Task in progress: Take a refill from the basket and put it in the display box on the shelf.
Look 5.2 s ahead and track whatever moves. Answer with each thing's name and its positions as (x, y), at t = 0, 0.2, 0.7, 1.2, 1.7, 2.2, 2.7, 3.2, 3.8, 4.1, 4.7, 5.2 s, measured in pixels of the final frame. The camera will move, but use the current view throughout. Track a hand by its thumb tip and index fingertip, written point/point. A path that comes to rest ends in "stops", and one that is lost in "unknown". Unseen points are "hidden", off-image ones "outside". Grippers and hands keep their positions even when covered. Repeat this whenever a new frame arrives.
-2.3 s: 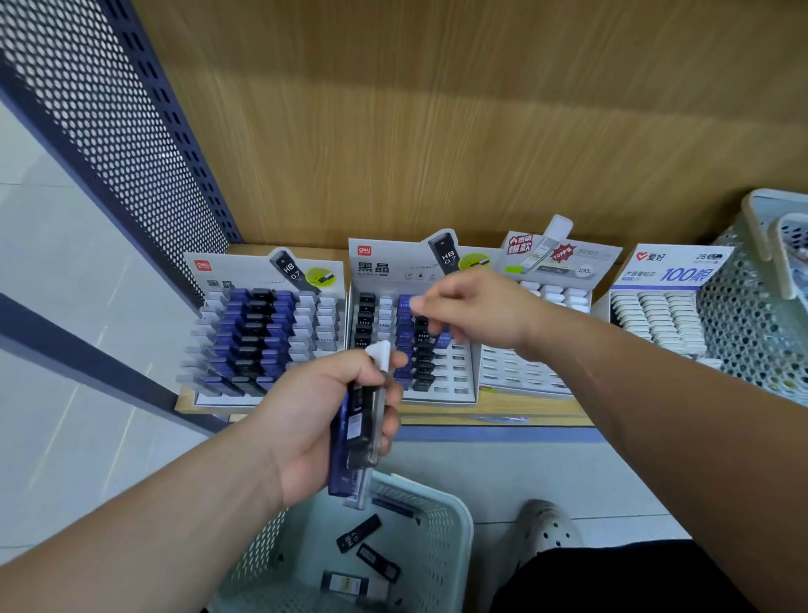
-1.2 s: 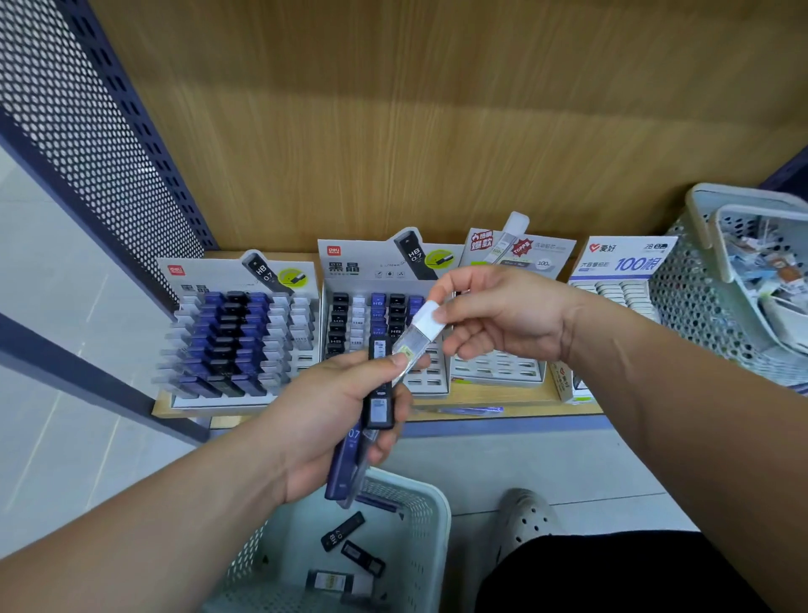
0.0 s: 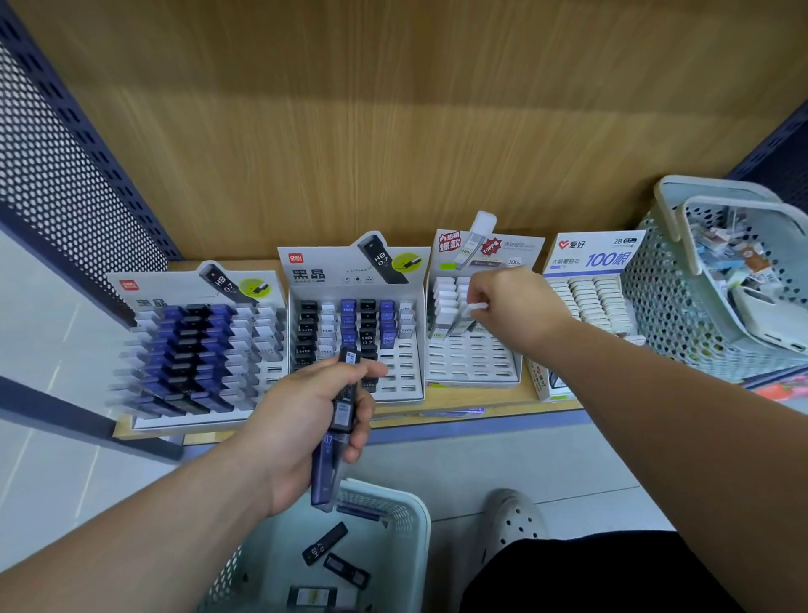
black refill case: (346, 391) (337, 386) (331, 389) (343, 379) (357, 384) (299, 362) (387, 341) (407, 331) hidden hidden hidden (414, 320)
pale translucent refill case: (336, 480) (335, 475) (329, 478) (336, 469) (316, 473) (285, 466) (305, 453) (301, 419) (297, 377) (301, 319) (321, 313) (340, 333)
blue refill case: (324, 468) (321, 459) (314, 462) (318, 453) (298, 474) (269, 468) (288, 459) (290, 421) (288, 402) (283, 413) (279, 436) (274, 458)
left hand: (365, 367)/(388, 371) (348, 368)/(382, 366) (340, 369)/(378, 369) (348, 359)/(388, 361) (358, 370)/(347, 386) (310, 365)/(308, 361) (293, 426)/(328, 378) (289, 406)/(308, 354) (282, 372)/(285, 301) (287, 374)/(305, 330) (317, 333)/(337, 343) (342, 370)/(333, 367)
right hand: (476, 306)/(477, 306) (472, 306)/(473, 306) (479, 306)/(478, 309) (493, 306)/(480, 311) (357, 339)/(366, 354) (320, 388)/(297, 331) (384, 326)/(382, 312) (420, 316)/(417, 310) (275, 370)/(307, 385) (297, 310)/(313, 323) (317, 303)/(329, 318) (353, 312)/(354, 303)

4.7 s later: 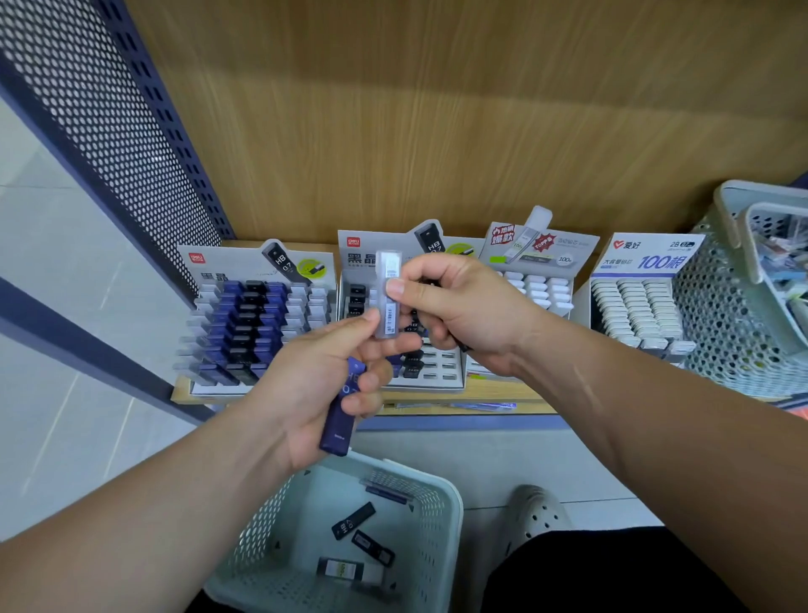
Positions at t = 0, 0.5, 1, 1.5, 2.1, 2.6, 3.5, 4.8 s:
black refill case: hidden (475, 308) (484, 302) (476, 312) (432, 309) (408, 314) hidden (411, 291)
pale translucent refill case: (388, 294) (402, 315) (459, 318) (452, 325) hidden hidden hidden hidden
blue refill case: (342, 408) (336, 429) (316, 418) (329, 404) (347, 370) (370, 351) (435, 327) hidden
left hand: (384, 313)/(396, 325) (403, 351)/(393, 347) (339, 360)/(354, 353) (340, 356)/(354, 345) (332, 356)/(345, 295) (339, 297)/(379, 303) (311, 358)/(273, 302) (402, 323)/(424, 335)
right hand: (385, 285)/(398, 300) (415, 296)/(417, 288) (467, 307)/(465, 303) (462, 315)/(460, 312) (386, 328)/(397, 328) (369, 341)/(360, 319) (444, 324)/(443, 322) (408, 240)/(385, 237)

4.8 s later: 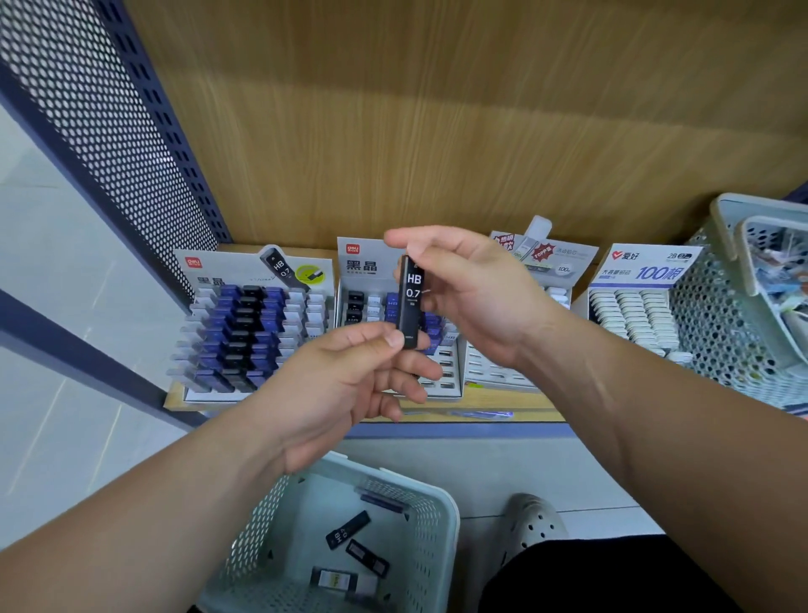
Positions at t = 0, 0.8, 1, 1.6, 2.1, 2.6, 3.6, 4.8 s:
black refill case: (412, 301) (453, 336) (453, 340) stops
pale translucent refill case: hidden hidden hidden hidden hidden hidden (367, 515) (358, 571)
left hand: (403, 334)/(425, 345) (293, 355)/(271, 311) (293, 355)/(271, 310) (296, 357)/(271, 310) (300, 429)/(288, 414) (340, 549)/(365, 497) (353, 557)/(360, 510) (337, 578)/(342, 573)
right hand: (410, 249)/(387, 247) (466, 330)/(460, 325) (464, 330)/(457, 325) (465, 333)/(454, 340) (474, 417)/(477, 409) (453, 492)/(448, 504) (449, 496)/(445, 512) (446, 497)/(446, 516)

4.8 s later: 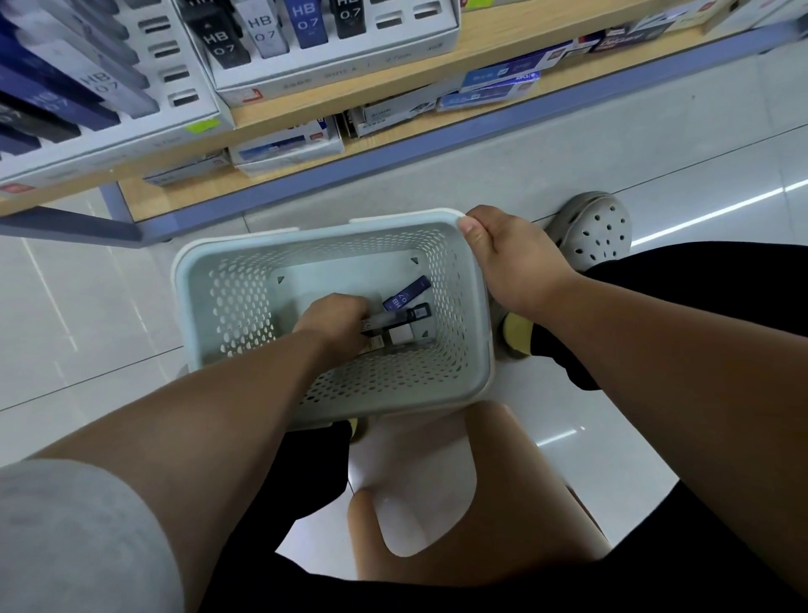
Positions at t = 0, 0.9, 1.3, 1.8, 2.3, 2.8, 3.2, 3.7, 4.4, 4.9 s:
black refill case: (405, 316) (405, 316) (405, 316) (405, 316) (405, 316) (405, 316) (405, 316) (405, 316) (389, 329) (380, 323)
clear refill case with white cap and yellow label: (385, 339) (399, 343) (401, 339) (415, 335) (413, 333) (404, 341) (396, 347) (302, 336) (99, 430) (102, 457)
blue refill case: (407, 293) (407, 293) (407, 293) (407, 293) (407, 293) (407, 293) (407, 293) (407, 293) (401, 307) (397, 307)
pale translucent HB refill case: hidden hidden hidden hidden hidden hidden hidden (345, 310) (207, 368) (192, 379)
pale translucent refill case: (381, 321) (403, 335) (403, 328) (416, 325) (417, 323) (415, 338) (408, 331) (345, 274) (181, 303) (150, 326)
left hand: (362, 332)/(365, 327) (387, 341)/(377, 344) (387, 343)/(377, 349) (418, 348)/(400, 343) (416, 349)/(401, 343) (397, 349)/(384, 351) (393, 349)/(384, 347) (353, 305)/(335, 317) (222, 338)/(189, 385) (199, 354)/(196, 380)
right hand: (462, 215)/(466, 239) (465, 211)/(460, 235) (464, 212)/(460, 238) (463, 213)/(462, 239) (463, 213)/(462, 239) (462, 215)/(459, 240) (461, 219)/(460, 243) (408, 270)/(409, 253) (408, 327)/(385, 297) (400, 321)/(390, 292)

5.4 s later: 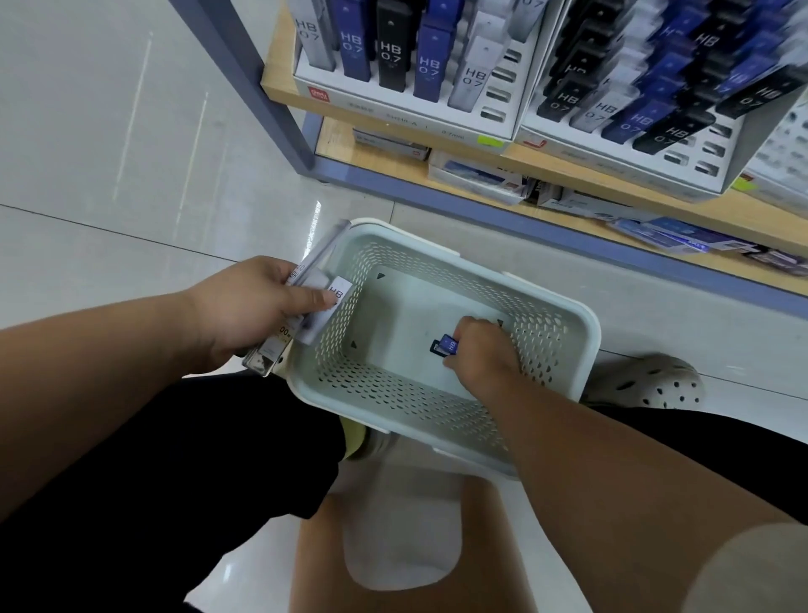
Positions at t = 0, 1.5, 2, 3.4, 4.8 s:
black refill case: hidden outside outside (603, 169) (581, 187)
black refill case: (443, 350) outside outside (768, 108) outside
clear refill case with white cap and yellow label: (278, 339) outside outside (685, 102) (656, 126)
blue refill case: (451, 344) outside outside (789, 73) outside
pale translucent HB refill case: (323, 311) hidden outside (780, 19) (746, 52)
pale translucent refill case: (319, 252) hidden hidden outside outside

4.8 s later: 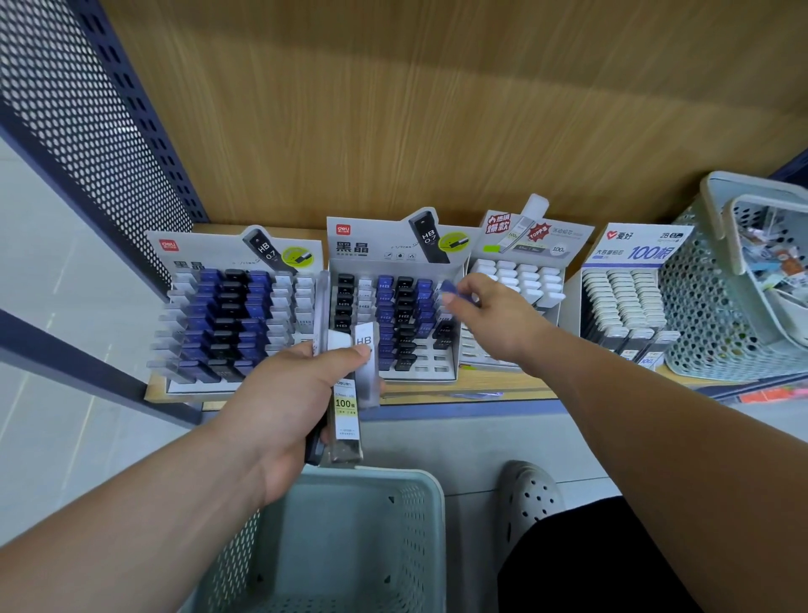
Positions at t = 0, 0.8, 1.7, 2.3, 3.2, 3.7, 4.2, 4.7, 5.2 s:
black refill case: (316, 442) (306, 449) (301, 454) (306, 451) (336, 446) (328, 444) (326, 445) (333, 433) (339, 440)
clear refill case with white cap and yellow label: (343, 402) (336, 411) (331, 416) (337, 414) (368, 419) (361, 418) (358, 419) (366, 408) (373, 411)
blue refill case: (457, 293) (437, 319) (427, 334) (425, 338) (425, 338) (425, 338) (425, 338) (425, 338) hidden
pale translucent HB refill case: (367, 364) (361, 374) (356, 379) (361, 378) (455, 346) (452, 362) (448, 346) (445, 349) hidden
pale translucent refill case: (321, 313) (318, 324) (314, 324) (318, 325) (355, 328) (344, 327) (339, 325) (344, 322) (351, 319)
left hand: (368, 351)/(369, 370) (364, 354)/(367, 371) (359, 364)/(360, 374) (364, 370)/(363, 379) (392, 369)/(401, 377) (383, 372)/(396, 378) (379, 370)/(392, 376) (378, 358)/(399, 364) (393, 351)/(412, 366)
right hand: (442, 295)/(455, 307) (438, 311)/(440, 303) (432, 321)/(431, 322) (412, 312)/(428, 325) (469, 333)/(468, 334) (458, 335)/(450, 341) (461, 323)/(453, 330) (456, 331)/(448, 338) (403, 313)/(421, 335)

